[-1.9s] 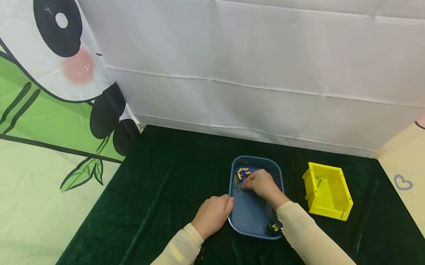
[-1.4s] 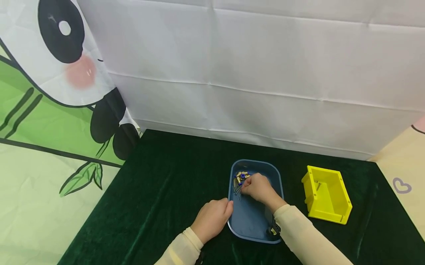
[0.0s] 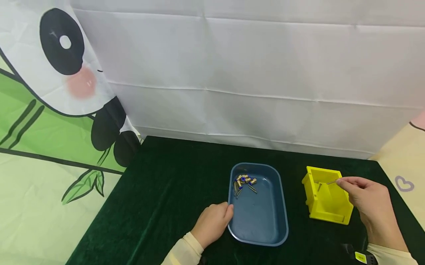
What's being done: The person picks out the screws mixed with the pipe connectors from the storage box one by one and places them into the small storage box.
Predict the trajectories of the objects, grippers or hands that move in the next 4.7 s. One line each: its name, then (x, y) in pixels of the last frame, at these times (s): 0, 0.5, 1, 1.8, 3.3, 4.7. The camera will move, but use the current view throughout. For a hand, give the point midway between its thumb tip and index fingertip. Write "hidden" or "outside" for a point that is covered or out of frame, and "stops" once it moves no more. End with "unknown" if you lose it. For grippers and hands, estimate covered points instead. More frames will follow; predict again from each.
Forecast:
thin metal screw: (332, 183) (341, 184) hidden hidden hidden hidden
right hand: (330, 180) (340, 182) unknown

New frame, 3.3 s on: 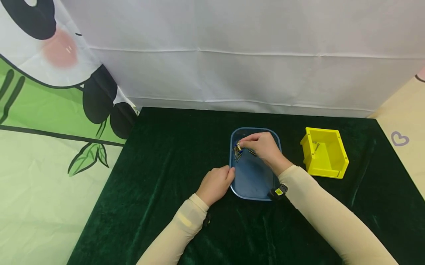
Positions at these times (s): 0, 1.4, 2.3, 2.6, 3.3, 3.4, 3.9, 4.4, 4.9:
thin metal screw: hidden hidden hidden hidden hidden hidden (239, 145) (249, 142) (272, 140)
right hand: (235, 143) (230, 155) (230, 157) (230, 158) (230, 154) (231, 153) (236, 143) (247, 138) (272, 138)

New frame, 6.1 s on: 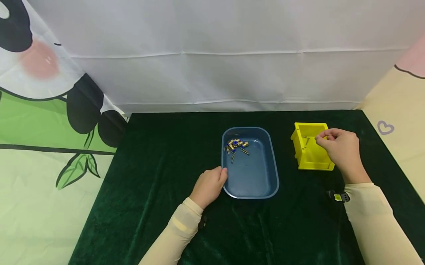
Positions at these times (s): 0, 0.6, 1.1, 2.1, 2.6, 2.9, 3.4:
right hand: (311, 137) (310, 137) (309, 137) (264, 133) (240, 135) (229, 135) (226, 141)

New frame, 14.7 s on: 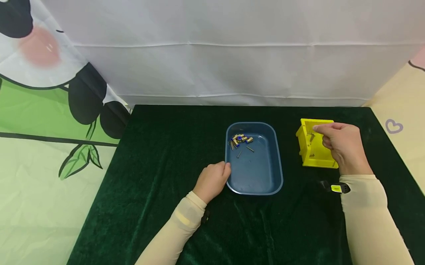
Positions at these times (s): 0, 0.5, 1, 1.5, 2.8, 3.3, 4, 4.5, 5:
thin metal screw: hidden hidden hidden hidden (284, 137) (301, 138) (314, 148) stops
right hand: (308, 126) (302, 134) (278, 139) (271, 143) (280, 142) (298, 140) (312, 138) (286, 129) (257, 122)

